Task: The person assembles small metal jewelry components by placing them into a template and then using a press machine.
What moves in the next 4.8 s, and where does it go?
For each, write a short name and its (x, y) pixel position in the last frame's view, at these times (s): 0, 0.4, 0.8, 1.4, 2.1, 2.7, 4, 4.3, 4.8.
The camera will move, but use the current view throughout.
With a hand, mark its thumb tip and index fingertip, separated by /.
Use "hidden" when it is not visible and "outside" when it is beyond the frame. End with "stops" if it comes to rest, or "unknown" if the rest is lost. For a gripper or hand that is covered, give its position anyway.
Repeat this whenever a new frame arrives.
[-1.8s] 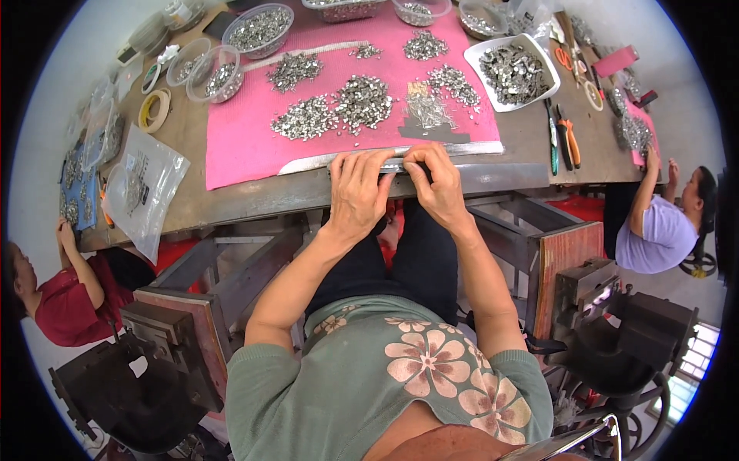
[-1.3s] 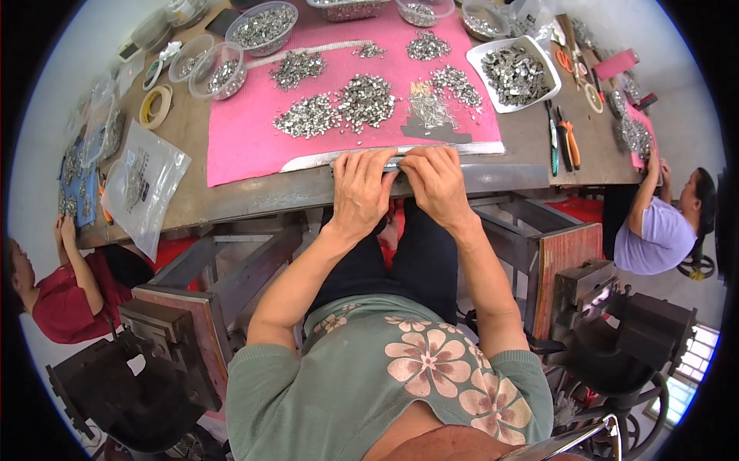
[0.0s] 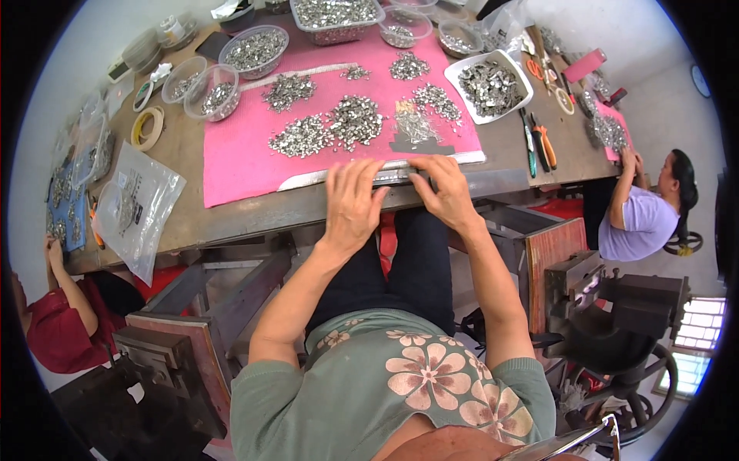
hinged metal template bar: (390, 176) (368, 180) (469, 190) (562, 282) (562, 281) hidden (561, 295) (559, 285) (427, 195)
dark iron press handwheel: (624, 390) (624, 390) (624, 390) (624, 390) (620, 394) (617, 400) (611, 403) (628, 388) (628, 388)
left hand: (384, 189)/(379, 161) (338, 192)/(331, 171) (451, 185)/(456, 169) (580, 263)/(589, 260) (558, 308)/(578, 272) unknown
right hand: (413, 179)/(413, 163) (407, 200)/(409, 169) (498, 231)/(517, 209) (550, 296)/(564, 310) (578, 418)/(577, 422) (633, 435)/(629, 436) unknown

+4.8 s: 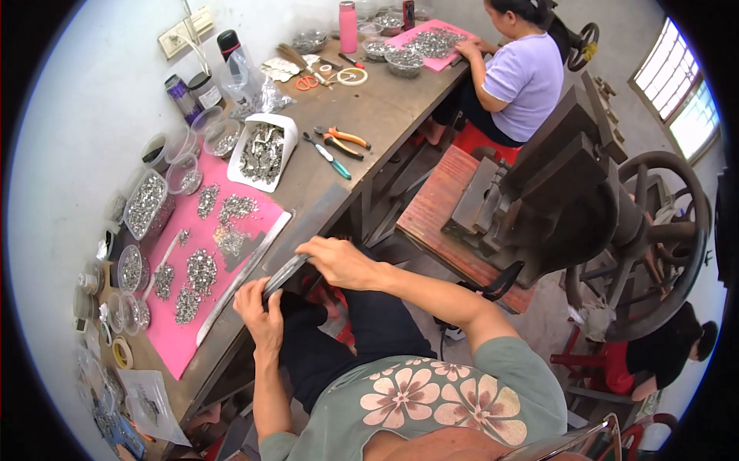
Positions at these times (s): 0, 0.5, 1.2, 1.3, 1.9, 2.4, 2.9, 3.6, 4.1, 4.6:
hinged metal template bar: (285, 274) (252, 291) (251, 291) (243, 298) (243, 299) (244, 300) (244, 298) stops
left hand: (278, 293)/(267, 280) (243, 309)/(236, 296) (237, 313)/(224, 306) (222, 339)/(208, 332) (242, 310)/(217, 301) (245, 307)/(216, 298) (244, 308)/(225, 300) (258, 214)/(254, 212) (237, 272)/(233, 273) (236, 275)/(232, 277)
right hand: (310, 266)/(299, 252) (268, 291)/(254, 271) (264, 284)/(253, 259) (266, 283)/(255, 261) (264, 278)/(253, 263) (249, 260)/(241, 261) (273, 189)/(271, 187) (268, 217)/(268, 213) (255, 276)/(252, 272) (270, 220)/(265, 217)

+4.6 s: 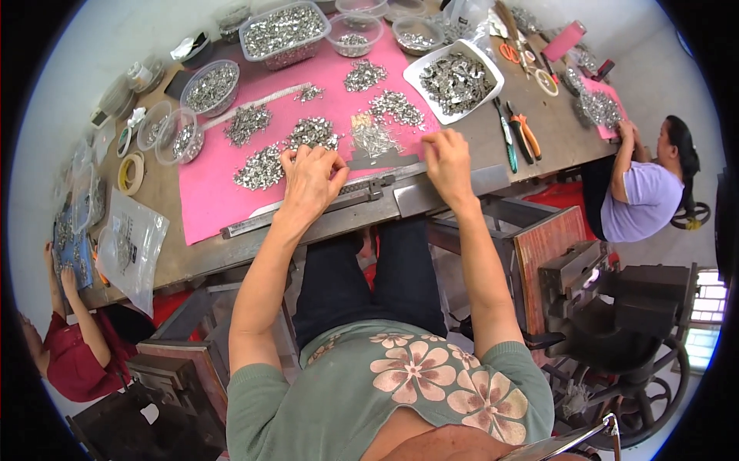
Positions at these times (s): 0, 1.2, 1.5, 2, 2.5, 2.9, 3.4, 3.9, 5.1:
hinged metal template bar: (346, 195) (346, 195) (346, 195) (353, 195) (349, 196) (335, 199) (324, 205) (314, 207) (267, 224)
left hand: (345, 170)/(339, 168) (334, 177)/(333, 173) (331, 173)/(331, 171) (348, 190)/(346, 187) (357, 190)/(350, 180) (336, 209)/(316, 186) (314, 217)/(296, 198) (314, 218)/(294, 198) (308, 210)/(301, 183)
right hand: (423, 146)/(422, 140) (363, 191)/(365, 186) (415, 142)/(414, 138) (427, 129)/(431, 128) (427, 127)/(429, 125) (390, 170)/(392, 165) (372, 188)/(370, 183) (371, 181)/(367, 174) (329, 174)/(312, 166)

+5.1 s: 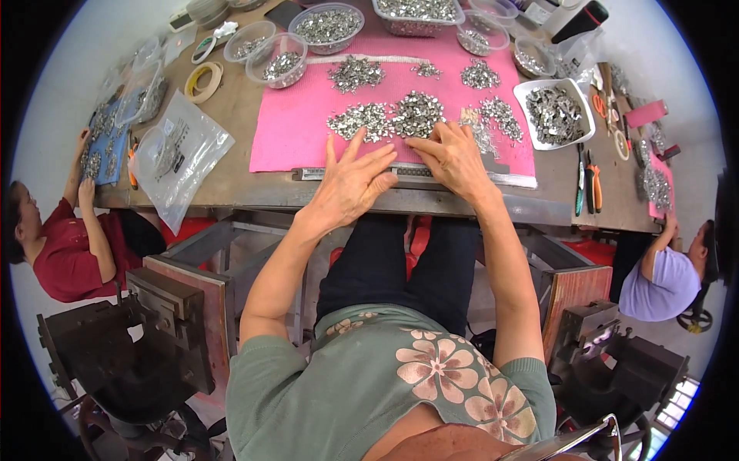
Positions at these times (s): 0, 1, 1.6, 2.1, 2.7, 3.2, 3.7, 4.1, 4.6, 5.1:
left hand: (394, 179)/(391, 151) (386, 138)/(383, 135) (386, 161)/(384, 158) (394, 176)/(394, 169) (386, 156)/(373, 125) (400, 175)/(398, 154) (377, 143)/(371, 139) (377, 144)/(373, 140) (368, 147)/(367, 143) (364, 148)/(361, 146)
right hand: (421, 152)/(408, 138) (413, 166)/(417, 163) (407, 151)/(407, 147) (410, 147)/(413, 144) (421, 173)/(421, 168) (428, 159)/(427, 154) (394, 151)/(393, 147) (416, 161)/(418, 157) (423, 175)/(424, 170) (393, 148)/(388, 142)

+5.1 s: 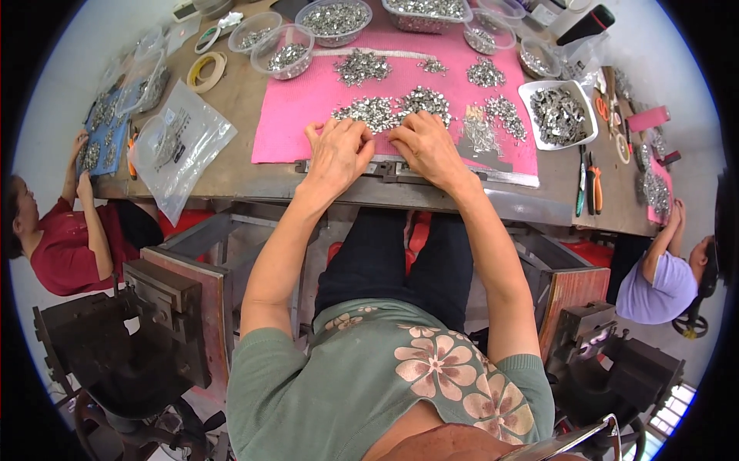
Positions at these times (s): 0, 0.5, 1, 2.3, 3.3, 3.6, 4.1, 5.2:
hinged metal template bar: (398, 172) (398, 172) (398, 172) (398, 172) (398, 172) (398, 172) (398, 172) (418, 172)
left hand: (368, 142)/(365, 140) (376, 144)/(376, 142) (410, 167)/(410, 163) (374, 144)/(374, 135) (377, 141)/(376, 137) (374, 140)/(373, 136) (375, 141)/(374, 137) (384, 125)/(383, 121)
right hand: (396, 143)/(392, 137) (404, 141)/(407, 138) (432, 157)/(433, 154) (393, 136)/(391, 130) (392, 134)/(392, 130) (397, 136)/(400, 131) (396, 136)/(397, 133) (456, 170)/(457, 164)

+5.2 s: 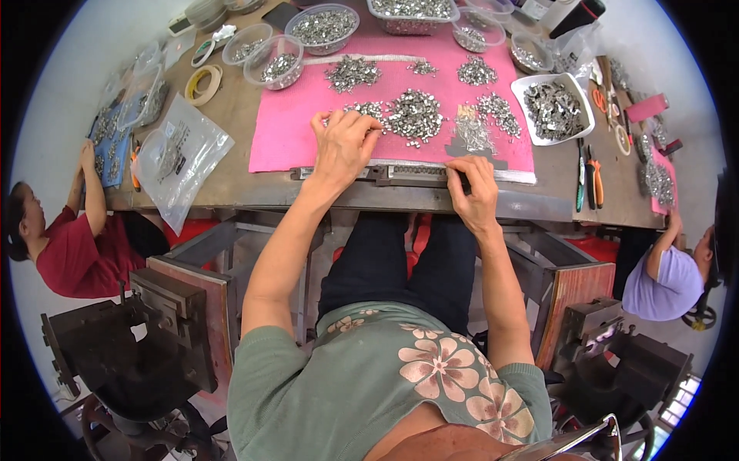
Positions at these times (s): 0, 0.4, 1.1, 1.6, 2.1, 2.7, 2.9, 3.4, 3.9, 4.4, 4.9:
hinged metal template bar: (404, 175) (406, 175) (445, 179) (446, 177) (423, 174) stops
left hand: (377, 129)/(376, 126) (380, 132)/(380, 127) (428, 174)/(426, 170) (426, 168)/(426, 162) (408, 159)/(413, 133) (395, 151)/(394, 146) (402, 153)/(399, 149) (413, 171)/(410, 165) stops
right hand: (451, 171)/(451, 165) (456, 169)/(459, 164) (461, 166)/(464, 162) (461, 164)/(462, 160) (432, 140)/(431, 127) (442, 149)/(439, 144) (436, 152)/(437, 148) (429, 168)/(431, 165) (430, 147)/(432, 143) (433, 170)/(435, 166) (438, 173)/(439, 166)

